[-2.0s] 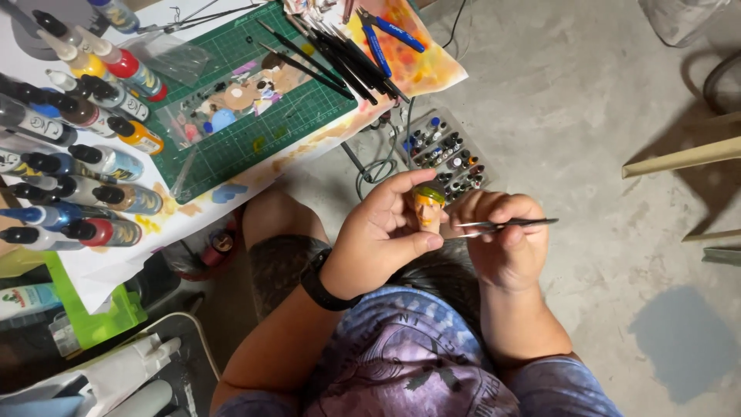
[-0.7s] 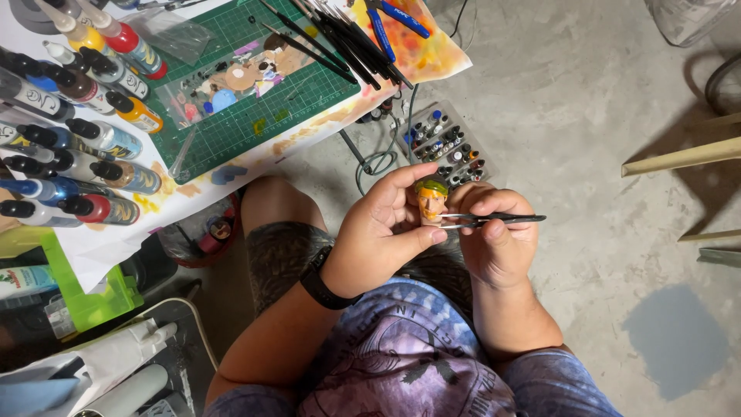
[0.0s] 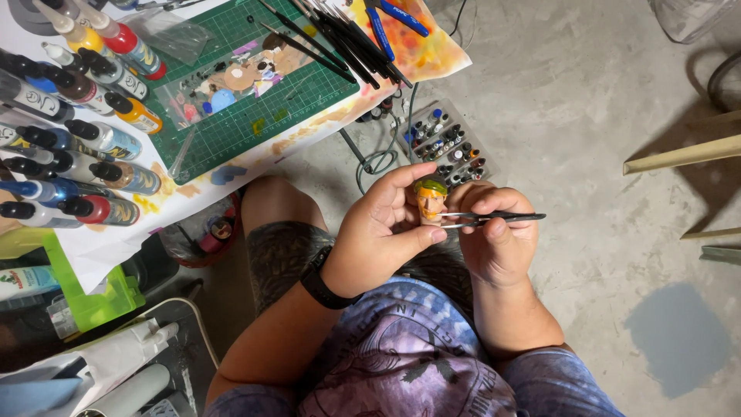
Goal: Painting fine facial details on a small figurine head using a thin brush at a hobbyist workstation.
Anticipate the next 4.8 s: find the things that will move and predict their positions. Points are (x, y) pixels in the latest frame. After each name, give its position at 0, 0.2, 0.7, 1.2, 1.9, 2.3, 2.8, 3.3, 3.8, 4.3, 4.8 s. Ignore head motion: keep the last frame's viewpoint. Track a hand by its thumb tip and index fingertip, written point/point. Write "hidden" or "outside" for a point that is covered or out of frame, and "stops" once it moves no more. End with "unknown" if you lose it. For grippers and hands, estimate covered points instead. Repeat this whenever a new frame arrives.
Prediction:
black tweezers: (493, 218) (493, 217) (492, 218) (493, 218) (491, 220) (491, 219) (489, 220) (490, 219) (495, 222) (478, 244) (461, 243)
left hand: (444, 233)/(433, 161) (444, 234)/(431, 163) (443, 233)/(433, 162) (443, 234)/(431, 164) (443, 235)/(431, 165) (443, 235)/(431, 165) (443, 235)/(432, 167) (442, 236)/(432, 168) (442, 234)/(430, 165) (429, 217)/(421, 163) (418, 212)/(419, 165)
right hand: (493, 224)/(478, 210) (491, 223)/(477, 210) (490, 225)/(476, 211) (490, 225)/(477, 211) (491, 227)/(476, 213) (490, 226)/(476, 212) (489, 227)/(474, 214) (489, 226)/(475, 212) (511, 227)/(484, 216) (440, 212)/(444, 207) (435, 208)/(437, 206)

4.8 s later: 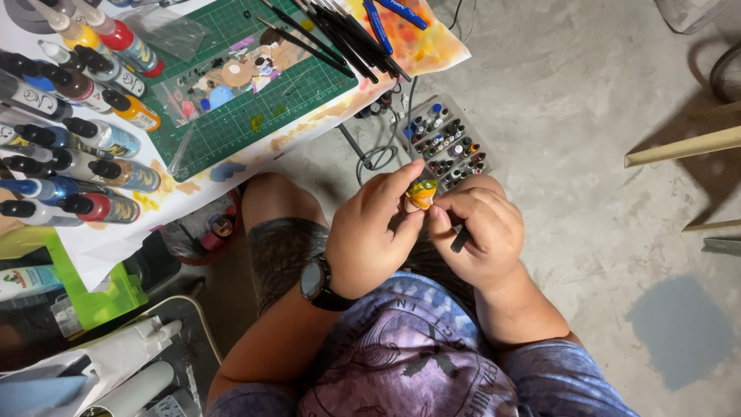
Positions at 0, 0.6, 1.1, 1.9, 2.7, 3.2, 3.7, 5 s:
small figurine head: (421, 193) (427, 198) (423, 194) (424, 196) (428, 194) (430, 193) (420, 190) (386, 180)
black tweezers: (461, 237) (454, 237) (468, 235) (454, 237) (454, 235) (458, 236) (480, 218) hidden
left hand: (418, 207)/(418, 160) (417, 210)/(426, 164) (417, 210)/(420, 160) (417, 208)/(424, 161) (417, 208)/(426, 164) (415, 207)/(426, 169) (417, 206)/(416, 161) (395, 203)/(388, 148)
right hand: (434, 203)/(436, 201) (435, 206)/(438, 208) (440, 208)/(439, 211) (433, 203)/(435, 207) (431, 209)/(435, 216) (432, 212)/(436, 217) (454, 199)/(458, 207) (462, 179)/(453, 199)

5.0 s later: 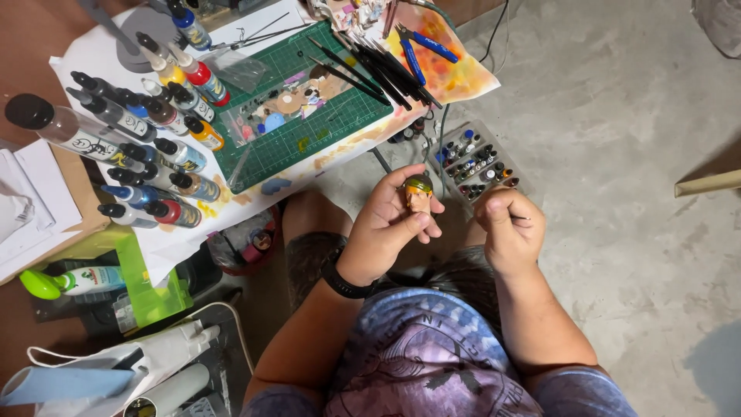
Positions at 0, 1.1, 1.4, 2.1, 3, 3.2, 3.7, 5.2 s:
small figurine head: (418, 195) (423, 194) (428, 200) (434, 206) (426, 201) (428, 205) (426, 208) (435, 215)
black tweezers: hidden (484, 223) (484, 241) (468, 243) (529, 236) (529, 232) (494, 223) (521, 245)
left hand: (426, 216)/(421, 166) (428, 217)/(413, 166) (437, 226)/(420, 173) (435, 225)/(431, 181) (438, 227)/(421, 174) (443, 233)/(422, 181) (437, 235)/(413, 182) (447, 239)/(427, 184)
right hand: (490, 196)/(482, 215) (449, 208)/(452, 204) (451, 211)/(453, 207) (445, 209)/(447, 210) (551, 227)/(513, 218) (573, 213)/(528, 216) (520, 220)/(494, 216) (487, 230)/(489, 226)

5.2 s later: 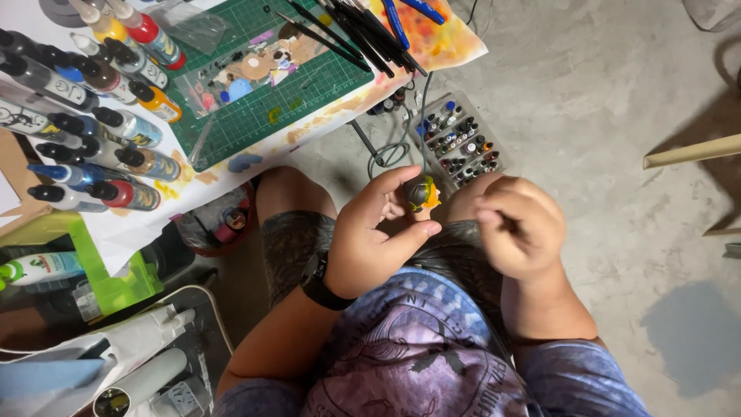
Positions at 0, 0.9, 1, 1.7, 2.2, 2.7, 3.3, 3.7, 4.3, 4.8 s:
black tweezers: (511, 226) (468, 236) (469, 234) (470, 233) (471, 231) (513, 212) (504, 210) (482, 214) stops
left hand: (434, 221)/(414, 162) (431, 227)/(421, 169) (431, 231)/(423, 171) (435, 231)/(427, 169) (434, 238)/(433, 177) (435, 237)/(436, 177) (430, 226)/(418, 162) (427, 222)/(405, 161) (426, 220)/(402, 162) (425, 219)/(400, 163)
right hand: (475, 211)/(478, 206) (438, 207)/(440, 205) (438, 208)/(440, 206) (439, 206)/(444, 207) (443, 209)/(450, 209) (489, 197)/(484, 201) (547, 207)/(517, 198) (511, 217)/(492, 205) (513, 213)/(494, 200) (515, 213)/(496, 199)

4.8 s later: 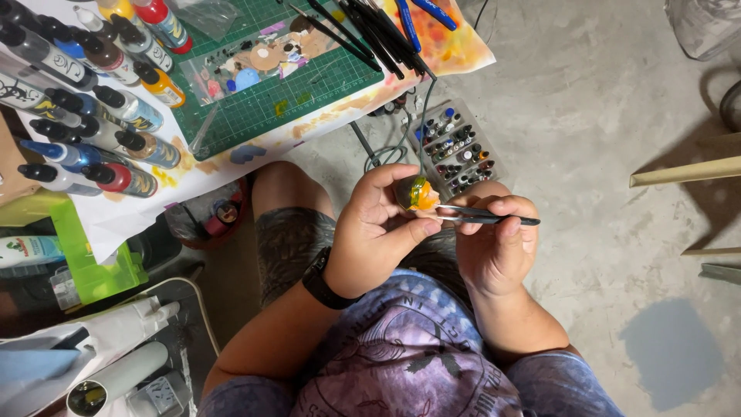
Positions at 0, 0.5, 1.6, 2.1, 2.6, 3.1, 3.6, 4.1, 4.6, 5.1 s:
small figurine head: (419, 195) (420, 197) (420, 202) (419, 203) (419, 204) (419, 206) (428, 210) (433, 208) (438, 208) (432, 203)
black tweezers: (486, 217) (482, 216) (479, 218) (479, 219) (478, 219) (486, 221) (515, 245) (478, 246) (473, 240) (503, 249)
left hand: (431, 223)/(410, 165) (433, 224)/(410, 168) (432, 226)/(410, 172) (431, 226)/(409, 172) (429, 226)/(407, 176) (438, 225)/(413, 179) (441, 225)/(422, 185) (441, 226)/(429, 181) (440, 223)/(438, 182) (440, 223)/(433, 174)
right hand: (519, 221)/(501, 207) (517, 221)/(498, 208) (515, 220)/(495, 209) (515, 221)/(495, 212) (512, 220)/(492, 209) (526, 222)/(501, 214) (479, 221)/(479, 215) (444, 215)/(444, 204) (446, 211)/(452, 214) (471, 241)/(474, 243)

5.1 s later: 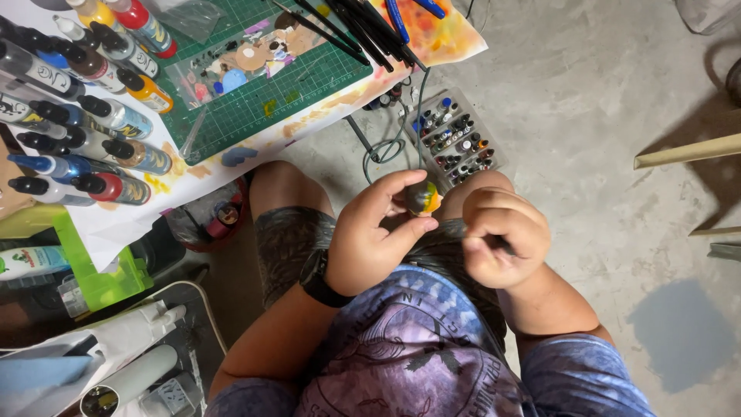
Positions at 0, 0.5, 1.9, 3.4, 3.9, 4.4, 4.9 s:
small figurine head: (423, 198) (412, 203) (405, 206) (407, 208) (408, 207) (418, 209) (419, 209)
black tweezers: (496, 242) (543, 204) (468, 239) (467, 240) (477, 242) (475, 236) (458, 233)
left hand: (432, 218)/(422, 169) (428, 221)/(409, 185) (434, 224)/(417, 185) (438, 227)/(420, 186) (438, 225)/(421, 186) (431, 208)/(420, 179) (426, 204)/(421, 178)
right hand: (463, 235)/(466, 237) (615, 179)/(557, 187) (468, 258)/(482, 249) (469, 259)/(481, 251) (485, 260)/(494, 252) (437, 210)/(435, 202) (430, 207)/(431, 202)

